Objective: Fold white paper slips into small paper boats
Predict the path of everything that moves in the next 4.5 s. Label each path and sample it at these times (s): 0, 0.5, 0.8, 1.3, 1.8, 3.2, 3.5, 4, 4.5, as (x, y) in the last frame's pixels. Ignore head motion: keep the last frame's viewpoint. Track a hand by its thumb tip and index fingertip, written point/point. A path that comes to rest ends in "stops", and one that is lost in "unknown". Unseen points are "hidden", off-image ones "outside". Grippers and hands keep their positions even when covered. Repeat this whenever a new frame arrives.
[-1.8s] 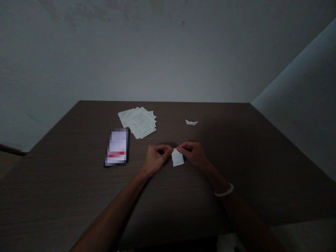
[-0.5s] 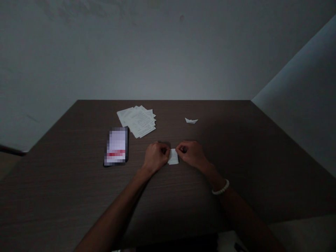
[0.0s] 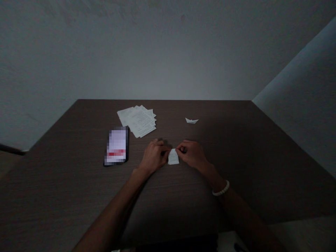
partly folded white paper slip: (173, 156) (176, 155) (176, 156) (176, 156) (176, 156) (176, 156) (177, 156) (181, 154) (181, 153)
left hand: (169, 151)/(172, 151) (174, 153)/(170, 154) (173, 153)/(170, 154) (173, 153)/(175, 151) (173, 153)/(176, 150) (173, 153)/(175, 150) (174, 154)/(175, 149) (176, 158)/(177, 156) (176, 159)/(178, 158)
right hand: (178, 149)/(178, 151) (178, 149)/(177, 149) (178, 149)/(177, 150) (178, 149)/(177, 151) (180, 152)/(178, 154) (186, 165)/(184, 167) (184, 158)/(184, 160) (186, 148)/(188, 148) (179, 147)/(181, 147)

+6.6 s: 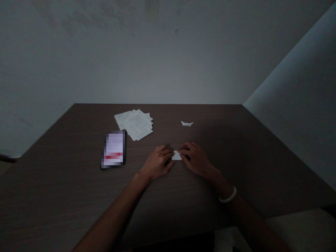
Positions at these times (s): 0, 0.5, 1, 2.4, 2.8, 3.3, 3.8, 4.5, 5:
left hand: (175, 162)/(176, 155) (173, 157)/(173, 156) (169, 152)/(169, 153) (172, 163)/(175, 163) (170, 164)/(176, 163) (170, 164)/(174, 165) (170, 163)/(175, 163) (174, 158)/(176, 158) (175, 154)/(176, 156)
right hand: (182, 154)/(177, 151) (189, 155)/(181, 148) (181, 149)/(179, 143) (183, 156)/(180, 155) (183, 159)/(181, 153) (183, 160)/(181, 153) (183, 159)/(181, 153) (182, 160)/(181, 155) (182, 161)/(181, 156)

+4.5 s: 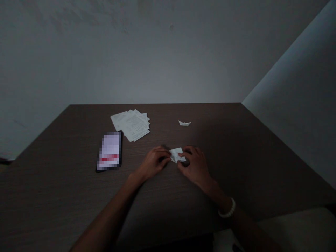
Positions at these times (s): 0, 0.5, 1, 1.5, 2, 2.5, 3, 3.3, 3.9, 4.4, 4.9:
left hand: (171, 159)/(173, 159) (172, 155)/(174, 156) (172, 155)/(173, 157) (172, 155)/(173, 158) (171, 155)/(171, 155) (170, 155)/(171, 154) (165, 153)/(168, 154) stops
right hand: (180, 161)/(179, 156) (180, 162)/(179, 157) (180, 161)/(179, 157) (178, 159)/(179, 157) (177, 159)/(179, 157) (177, 160)/(176, 156) (177, 161)/(173, 158) (176, 161)/(169, 158) (178, 163)/(170, 160) (185, 166)/(174, 162) (190, 169)/(179, 166)

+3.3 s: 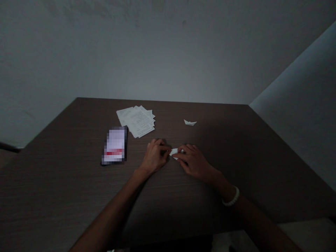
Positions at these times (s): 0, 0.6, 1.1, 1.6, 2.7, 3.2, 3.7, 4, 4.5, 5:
left hand: (169, 152)/(171, 152) (168, 151)/(171, 151) (168, 152)/(171, 151) (168, 152)/(171, 151) (180, 159)/(172, 150) (174, 155)/(171, 151) (169, 152)/(171, 152) (170, 161)/(178, 162) (175, 163)/(179, 161) (176, 164)/(181, 162)
right hand: (179, 160)/(172, 157) (181, 162)/(173, 158) (188, 165)/(177, 161) (193, 168)/(182, 164) (192, 170)/(182, 167) (192, 170)/(182, 167) (191, 159)/(184, 157) (187, 160)/(183, 161) (187, 157)/(183, 157) (183, 154)/(182, 154)

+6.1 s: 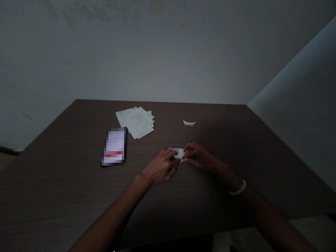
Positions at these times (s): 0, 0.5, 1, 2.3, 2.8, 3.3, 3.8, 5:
right hand: (185, 160)/(182, 160) (186, 159)/(185, 162) (183, 155)/(184, 156) (182, 154)/(184, 154) (182, 153)/(184, 154) (182, 153)/(184, 154) (182, 153)/(184, 153) (183, 157)/(183, 157)

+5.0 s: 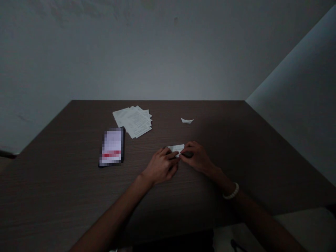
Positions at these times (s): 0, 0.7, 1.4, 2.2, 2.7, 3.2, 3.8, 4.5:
left hand: (177, 165)/(182, 162) (177, 165)/(182, 162) (178, 165)/(182, 161) (178, 166)/(181, 162) (178, 165)/(181, 162) (173, 154)/(175, 152) (172, 155)/(172, 147) (172, 155)/(172, 146)
right hand: (181, 155)/(181, 155) (182, 154)/(182, 152) (182, 155)/(183, 151) (183, 152)/(184, 149) (188, 144)/(187, 145) (181, 154)/(179, 147) (179, 157)/(176, 147) (179, 156)/(176, 148)

